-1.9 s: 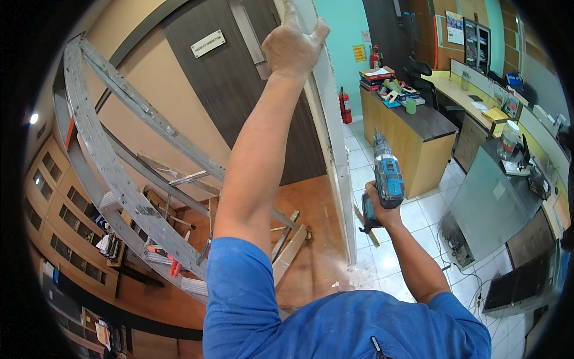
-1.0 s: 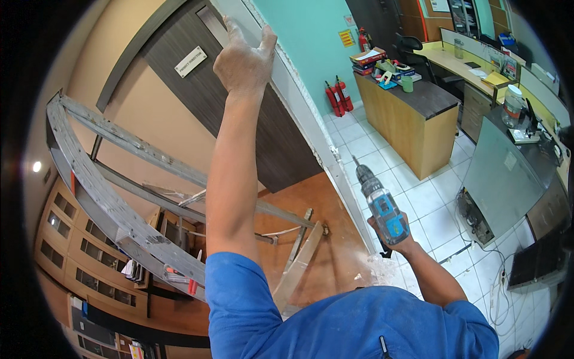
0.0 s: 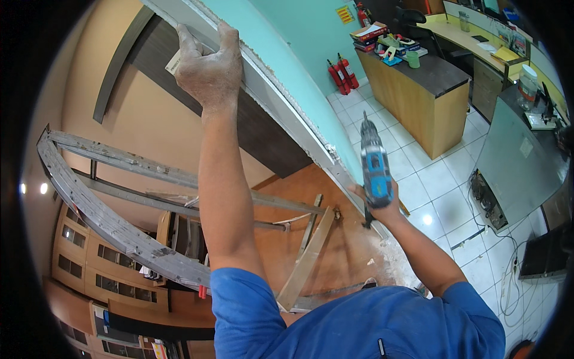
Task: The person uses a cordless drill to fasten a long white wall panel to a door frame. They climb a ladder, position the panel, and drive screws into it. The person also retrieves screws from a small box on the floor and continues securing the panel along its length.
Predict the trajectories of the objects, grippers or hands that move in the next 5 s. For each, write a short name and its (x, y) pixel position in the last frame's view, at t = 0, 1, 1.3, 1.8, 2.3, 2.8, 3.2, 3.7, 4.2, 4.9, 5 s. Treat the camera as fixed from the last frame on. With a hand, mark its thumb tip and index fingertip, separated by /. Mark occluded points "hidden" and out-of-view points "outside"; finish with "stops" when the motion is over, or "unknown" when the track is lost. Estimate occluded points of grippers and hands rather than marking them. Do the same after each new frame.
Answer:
blue cordless drill: (376, 169) (359, 145) (361, 142) (358, 137) (359, 135) (346, 121) (341, 124) (339, 124) (347, 132) stops
left hand: (232, 25)/(178, 30) (234, 17)/(182, 26) (235, 12)/(184, 24) (271, 74)/(234, 70) (287, 88)/(254, 76) (298, 107)/(273, 95) (314, 128)/(295, 115) (316, 124)/(286, 103) (322, 134)/(282, 109) (328, 142)/(294, 120) (328, 141)/(292, 117)
right hand: (352, 188)/(365, 176) (336, 159)/(353, 150) (337, 157)/(355, 151) (336, 156)/(353, 150) (335, 155)/(352, 147) (323, 147)/(337, 133) (322, 144)/(329, 128) (321, 145)/(329, 130) (332, 156)/(336, 139) (332, 153)/(337, 138) (333, 151)/(337, 138)

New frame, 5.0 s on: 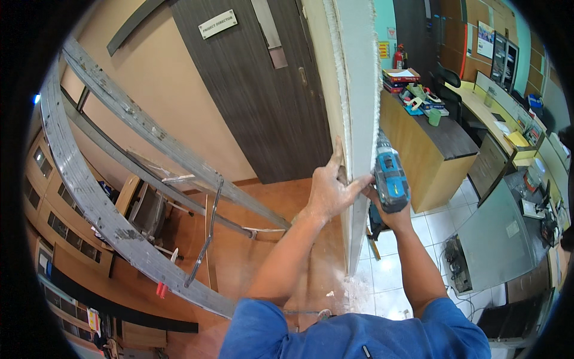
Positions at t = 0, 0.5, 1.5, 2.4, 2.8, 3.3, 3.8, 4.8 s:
blue cordless drill: (389, 176) (399, 150) (390, 128) (386, 124) (378, 126) (365, 131) (368, 131) (393, 132)
left hand: (368, 177)/(336, 136) (370, 176)/(337, 136) (364, 52)/(318, 33) outside unknown
right hand: (364, 188)/(373, 176) (370, 163)/(382, 158) (363, 146)/(378, 143) (360, 147)/(372, 138) (356, 149)/(370, 137) (358, 155)/(367, 140) (356, 152)/(366, 141) (363, 151)/(375, 138)

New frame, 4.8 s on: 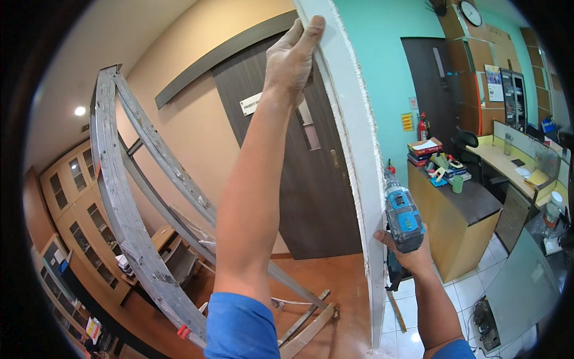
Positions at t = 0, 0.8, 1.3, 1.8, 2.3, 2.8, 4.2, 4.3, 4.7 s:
blue cordless drill: (403, 216) (413, 219) (423, 240) (291, 303) (297, 310) (290, 313) (294, 315) (294, 312) (296, 307)
left hand: (320, 19)/(307, 27) (338, 47)/(310, 41) (335, 75)/(315, 71) (278, 299)/(316, 282) (282, 303)/(311, 296) (279, 304)/(307, 299) (282, 310)/(301, 312) stops
right hand: (377, 235)/(388, 222) (383, 231)/(400, 219) (391, 246)/(412, 243) (320, 328)/(305, 282) (275, 88)/(296, 27) (301, 80)/(333, 12) unknown

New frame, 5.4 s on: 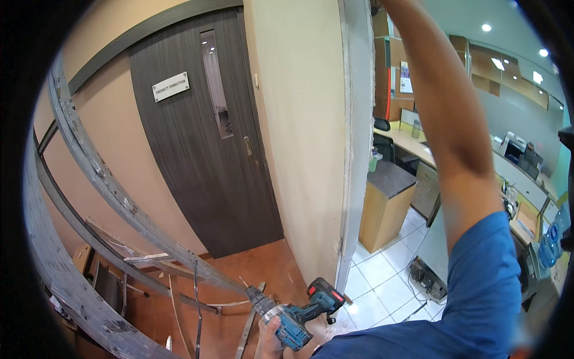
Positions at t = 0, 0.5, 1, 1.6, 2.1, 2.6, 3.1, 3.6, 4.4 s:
blue cordless drill: (287, 321) (292, 337) (283, 341) (284, 347) (285, 348) (357, 333) (399, 324) (400, 320) (394, 326)
left hand: (275, 318)/(286, 308) (282, 330)/(293, 322) (272, 334)/(286, 328) (271, 334)/(287, 330) (277, 340)/(285, 334) (356, 327)/(354, 326) (335, 249)/(319, 243) (326, 254)/(314, 247) (342, 252)/(317, 239)

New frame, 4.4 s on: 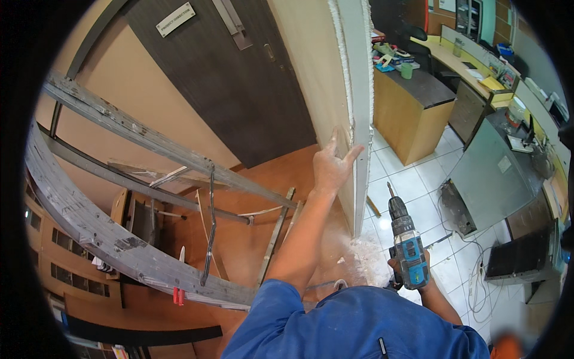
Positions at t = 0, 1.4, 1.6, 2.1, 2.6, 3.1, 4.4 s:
blue cordless drill: (409, 250) (318, 273) (315, 270) (314, 270) (320, 273) (314, 270) (347, 273)
left hand: (359, 150)/(333, 135) (308, 252)/(314, 256) (307, 249)/(313, 252) (306, 250)/(312, 252) (312, 251)/(319, 257) (302, 249)/(309, 254) (331, 251)/(339, 259)
right hand: (388, 263)/(399, 252) (359, 108)/(404, 78) (362, 109)/(406, 82) (380, 106)/(417, 82) (418, 123)/(449, 105) (385, 133)/(379, 123) (363, 140)/(362, 135)

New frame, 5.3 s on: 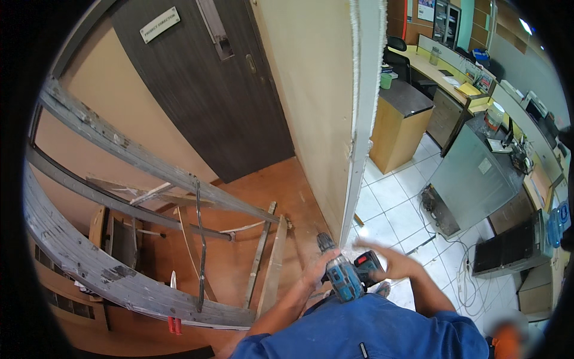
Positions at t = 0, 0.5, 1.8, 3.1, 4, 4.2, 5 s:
blue cordless drill: (343, 273) (386, 267) (439, 301) (424, 300) (413, 276) (414, 256) (414, 214)
small dark screw: hidden (346, 271) (396, 257) (393, 256) (384, 219) (388, 187) (370, 143)
left hand: (336, 249)/(340, 255) (350, 261)/(361, 257) (392, 246)/(396, 245) (392, 241)/(393, 244) (380, 209)/(391, 212) (384, 180)/(396, 182) (364, 135)/(381, 136)
right hand: (371, 274)/(357, 242) (370, 278)/(372, 269) (426, 310)/(429, 301) (421, 308)/(424, 296) (401, 281)/(405, 273) (400, 259)/(405, 254) (398, 222)/(404, 215)

